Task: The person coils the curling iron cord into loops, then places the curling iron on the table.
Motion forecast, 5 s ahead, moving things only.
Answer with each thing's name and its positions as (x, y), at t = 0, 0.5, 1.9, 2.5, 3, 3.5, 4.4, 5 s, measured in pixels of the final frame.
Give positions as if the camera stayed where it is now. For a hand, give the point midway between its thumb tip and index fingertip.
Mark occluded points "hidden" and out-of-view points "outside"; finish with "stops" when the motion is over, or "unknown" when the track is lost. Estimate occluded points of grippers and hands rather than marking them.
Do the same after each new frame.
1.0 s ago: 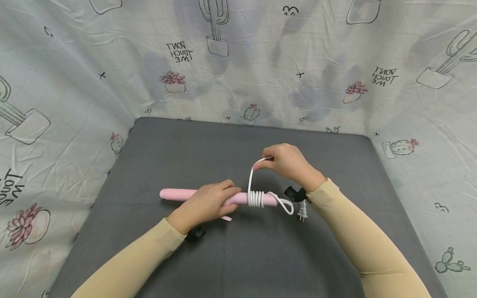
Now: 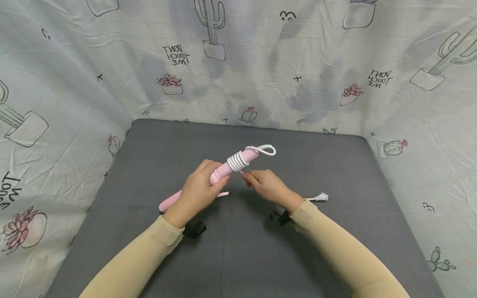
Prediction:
pink curling iron with white cord: (212, 178) (209, 176) (213, 196) (220, 203) (220, 196) (219, 187) (216, 181) (209, 162)
left hand: (223, 175) (221, 170) (230, 198) (234, 208) (235, 198) (232, 187) (222, 182) (214, 160)
right hand: (243, 182) (248, 189) (253, 184) (253, 188) (250, 190) (247, 186) (252, 186) (263, 184)

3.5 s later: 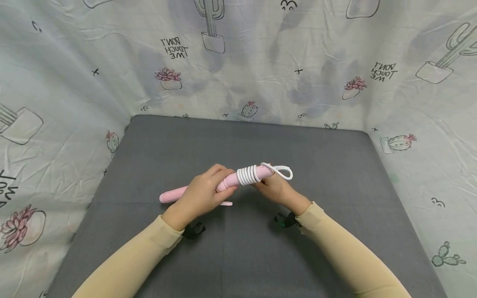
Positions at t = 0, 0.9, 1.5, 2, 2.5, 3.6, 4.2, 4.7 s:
pink curling iron with white cord: (219, 184) (216, 178) (209, 159) (199, 156) (198, 168) (220, 201) (231, 197) (231, 194)
left hand: (233, 183) (223, 179) (214, 157) (202, 152) (207, 160) (237, 208) (243, 206) (244, 200)
right hand: (248, 183) (253, 183) (264, 181) (264, 185) (262, 189) (255, 164) (272, 152) (274, 151)

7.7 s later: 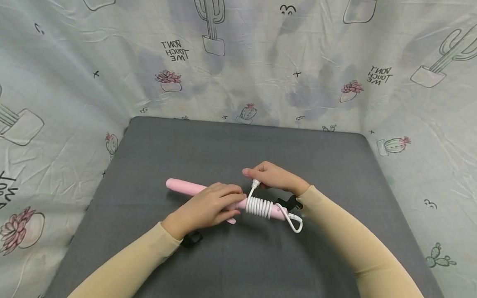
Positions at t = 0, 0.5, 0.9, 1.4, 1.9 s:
pink curling iron with white cord: (227, 199) (226, 189) (223, 183) (208, 169) (207, 169)
left hand: (239, 208) (239, 191) (238, 179) (226, 168) (225, 170)

